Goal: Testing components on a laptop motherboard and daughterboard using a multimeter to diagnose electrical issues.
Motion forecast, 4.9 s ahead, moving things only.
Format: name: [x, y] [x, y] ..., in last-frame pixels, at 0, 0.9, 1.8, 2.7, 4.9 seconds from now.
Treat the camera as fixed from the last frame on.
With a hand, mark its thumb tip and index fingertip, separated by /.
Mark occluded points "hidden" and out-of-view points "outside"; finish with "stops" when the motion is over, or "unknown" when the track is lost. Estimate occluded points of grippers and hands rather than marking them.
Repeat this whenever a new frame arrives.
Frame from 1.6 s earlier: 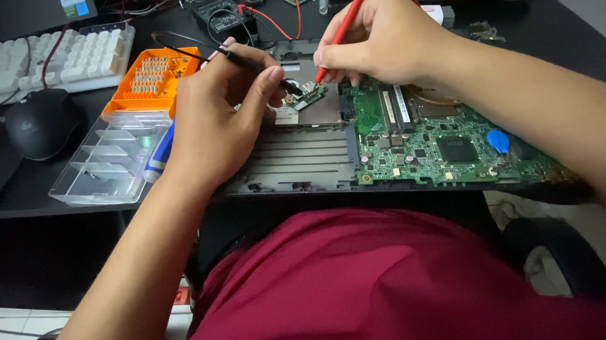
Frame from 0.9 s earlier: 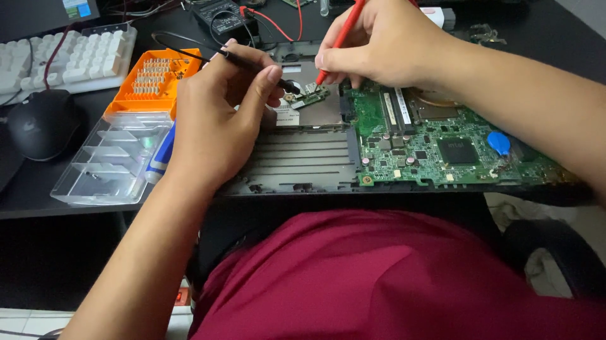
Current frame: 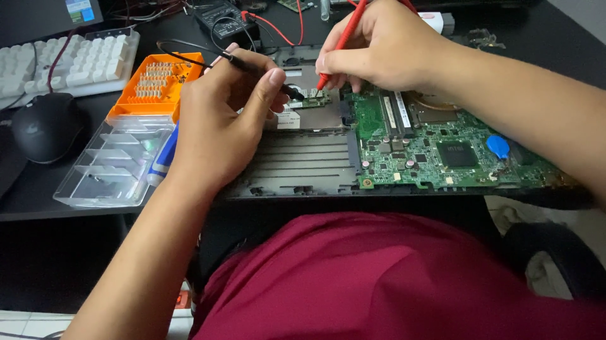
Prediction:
black multimeter probe: [265, 77] [287, 52] [295, 35] [303, 34] [307, 32]
red multimeter probe: [341, 44] [333, 54] [328, 38] [336, 40] [339, 37]
left hand: [275, 73]/[275, 78] [306, 59]/[302, 59] unknown
right hand: [317, 65]/[323, 80] [310, 84]/[318, 84] [296, 83]/[302, 74] [302, 79]/[314, 84] [306, 76]/[314, 81]

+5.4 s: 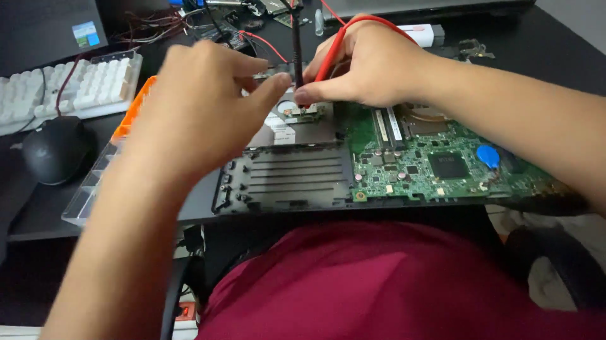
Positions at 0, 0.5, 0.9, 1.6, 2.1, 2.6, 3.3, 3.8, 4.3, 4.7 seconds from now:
black multimeter probe: [297, 60] [282, 71] [271, 68] [258, 87] [261, 92] [262, 91] [269, 84] stops
left hand: [274, 84]/[241, 123] [302, 75]/[281, 102] [286, 78]/[272, 99] [272, 91]/[275, 95] [273, 96]/[276, 99] [278, 94]/[275, 94] [285, 98]/[285, 97] stops
right hand: [296, 102]/[307, 96] [300, 100]/[297, 90] [299, 80]/[317, 87] [299, 89]/[314, 95] [297, 90]/[316, 96] [294, 90]/[313, 96] [293, 85]/[305, 88] stops

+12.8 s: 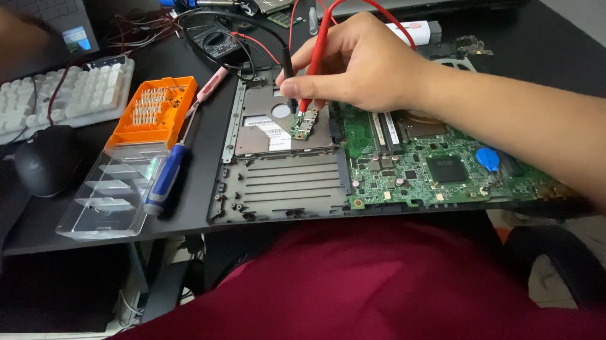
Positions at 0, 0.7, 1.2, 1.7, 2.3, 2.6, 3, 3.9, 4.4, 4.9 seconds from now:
black multimeter probe: [289, 76] [289, 75] [287, 75] [290, 74] [292, 77] [263, 85] [268, 97] [264, 106] [266, 104] [273, 105]
red multimeter probe: [315, 62] [317, 61] [315, 61] [317, 59] [321, 61] [330, 47] [323, 64] stops
right hand: [282, 94]/[282, 88] [283, 94]/[282, 90] [284, 95]/[283, 93] [284, 90]/[283, 85] [289, 92]/[297, 96] [295, 78]/[312, 88] [292, 94]/[313, 105] [290, 103]/[307, 111] stops

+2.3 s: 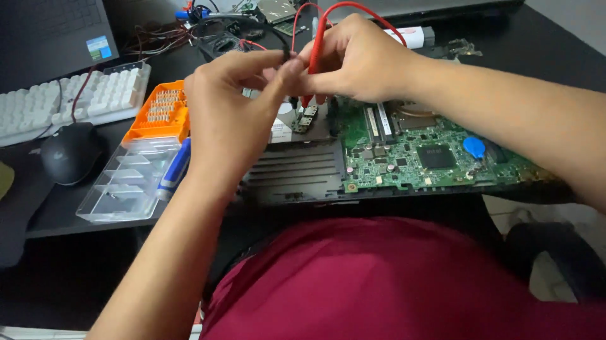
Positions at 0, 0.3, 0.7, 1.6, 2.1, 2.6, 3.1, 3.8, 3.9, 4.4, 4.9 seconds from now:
black multimeter probe: [289, 74] [262, 78] [268, 90] [264, 98] [265, 96] [271, 96] [271, 97] [269, 96] [269, 94] [264, 94] [259, 96]
red multimeter probe: [314, 60] [323, 50] [317, 64] [314, 66] [314, 68] [315, 67] [315, 67] [316, 59] [318, 56] [316, 64] [315, 66]
left hand: [298, 67]/[293, 61] [252, 56]/[249, 79] [262, 75]/[261, 85] [250, 80]/[256, 86] [256, 82]/[262, 90] [265, 84]/[269, 94] [268, 86]/[272, 93] [266, 85]/[271, 92] [265, 85]/[272, 91] [257, 83]/[262, 93] [250, 83]/[256, 93]
right hand: [286, 87]/[294, 92] [293, 76]/[308, 86] [290, 90]/[309, 101] [288, 98]/[303, 106] [288, 98]/[304, 106] [288, 99]/[303, 106] [288, 99]/[300, 105] [286, 83]/[305, 97] [290, 80]/[307, 94] [290, 92]/[309, 102] [288, 93]/[304, 102]

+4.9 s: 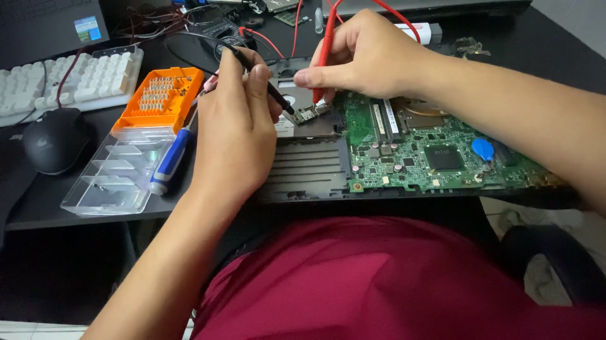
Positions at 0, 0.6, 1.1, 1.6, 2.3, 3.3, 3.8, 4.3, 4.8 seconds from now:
black multimeter probe: [266, 83] [267, 83] [266, 84] [265, 83] [263, 83] [265, 82] [265, 82] [252, 76] [245, 71]
red multimeter probe: [325, 54] [324, 52] [324, 53] [332, 37] [334, 50] [336, 50] [333, 41] [332, 29] [330, 25]
small green daughterboard: [312, 112] [312, 112] [312, 112] [312, 112] [312, 112] [313, 106] [311, 99] [308, 89] [307, 82]
left hand: [257, 68]/[263, 80] [260, 67]/[264, 75] [259, 67]/[263, 75] [255, 67]/[261, 75] [255, 69]/[261, 78] [260, 68]/[261, 74] [254, 64]/[259, 72] [234, 54]/[244, 67] [220, 47]/[231, 65]
right hand: [295, 82]/[311, 92] [297, 81]/[311, 91] [296, 82]/[310, 90] [300, 60]/[312, 74] [304, 78]/[324, 87] [304, 76]/[324, 83] [302, 58]/[315, 71] [305, 43]/[314, 55] [309, 35]/[311, 42]

